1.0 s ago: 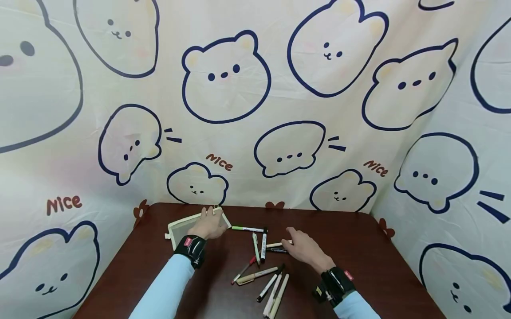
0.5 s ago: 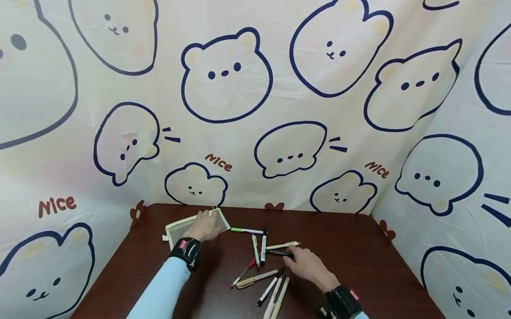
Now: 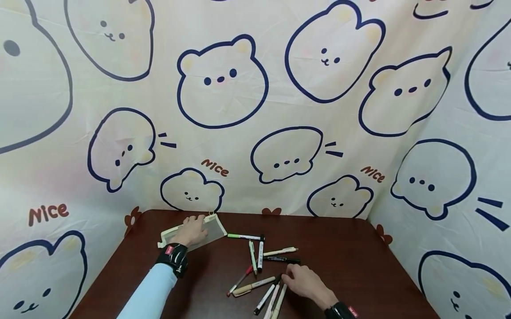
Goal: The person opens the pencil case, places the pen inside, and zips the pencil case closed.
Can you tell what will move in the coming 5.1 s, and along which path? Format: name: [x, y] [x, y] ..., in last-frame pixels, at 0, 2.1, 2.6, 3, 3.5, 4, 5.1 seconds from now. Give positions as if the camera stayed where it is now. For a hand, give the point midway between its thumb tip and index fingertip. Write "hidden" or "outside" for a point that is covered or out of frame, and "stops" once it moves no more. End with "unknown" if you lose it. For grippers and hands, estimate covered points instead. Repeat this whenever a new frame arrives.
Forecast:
mesh pencil case: [192, 233] [194, 239] [193, 237] [193, 235] [192, 233] [194, 230] [206, 235]
cream pen: [279, 301] [279, 301] [279, 301] [279, 301] [279, 301] [289, 295] [290, 297]
left hand: [214, 223] [272, 216] unknown
right hand: [292, 279] [292, 299] [294, 297] [294, 298] [293, 296] [296, 294] [296, 292]

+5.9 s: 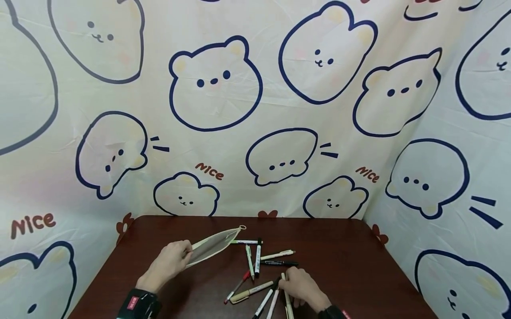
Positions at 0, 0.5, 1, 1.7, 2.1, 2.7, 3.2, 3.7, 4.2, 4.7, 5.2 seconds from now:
mesh pencil case: [209, 247] [209, 253] [209, 261] [215, 264] stops
cream pen: [287, 298] [273, 280] [257, 269] [241, 266] [232, 261] [223, 260] hidden hidden hidden hidden hidden
left hand: [200, 255] [206, 254] [207, 265] [215, 272] [216, 272] [218, 270] [216, 271] [217, 268] stops
right hand: [292, 286] [279, 264] [265, 254] [249, 253] [240, 248] [235, 244] [242, 245] [255, 250] [265, 264] [276, 279] [280, 288]

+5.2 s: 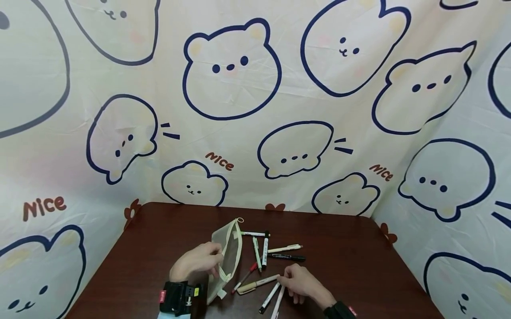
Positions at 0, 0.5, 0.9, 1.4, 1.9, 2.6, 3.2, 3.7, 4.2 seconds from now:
pale pink pen: [278, 303] [279, 304] [280, 306] [290, 308] [291, 296] [261, 269] [248, 261] [239, 257] [238, 262]
right hand: [289, 283] [291, 287] [291, 289] [292, 291] [293, 271] [269, 248] [257, 242] [250, 238] [250, 240]

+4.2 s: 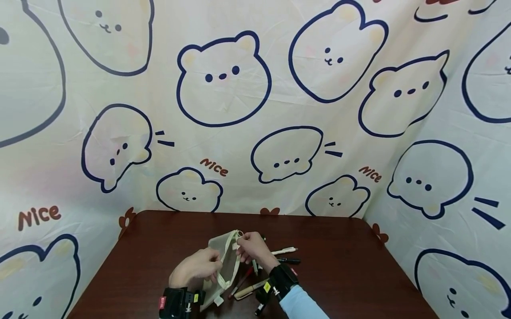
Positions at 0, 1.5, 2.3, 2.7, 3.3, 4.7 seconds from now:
slim white marker with black cap: hidden [274, 303] [275, 275] [260, 271] [243, 264] hidden
right hand: [246, 243] [284, 288] [281, 262] [265, 257] [247, 255] [252, 252]

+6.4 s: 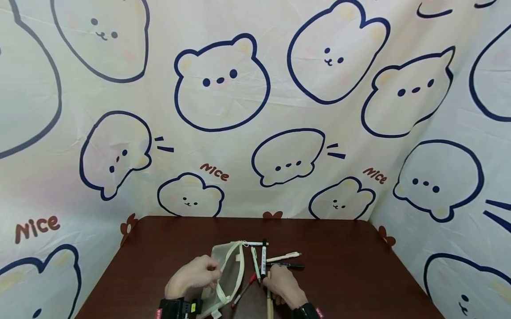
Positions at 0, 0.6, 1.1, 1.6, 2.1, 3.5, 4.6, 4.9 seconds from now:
tan pen: [270, 303] [273, 292] [257, 275] [244, 271] [235, 273] hidden hidden hidden
right hand: [277, 286] [277, 280] [261, 264] [251, 259] [245, 259] [270, 253] [274, 259] [272, 257]

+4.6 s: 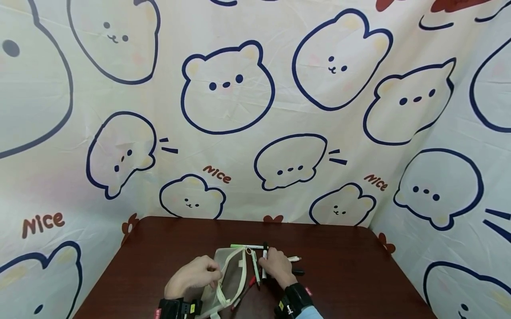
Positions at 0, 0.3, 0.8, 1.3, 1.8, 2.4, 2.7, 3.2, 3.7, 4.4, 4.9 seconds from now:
thick white marker with black cap: [264, 263] [262, 261] [255, 270] [245, 276] [237, 277] [225, 277] stops
right hand: [274, 262] [272, 260] [264, 265] [255, 271] [246, 272] [248, 270] [254, 267] [263, 262] stops

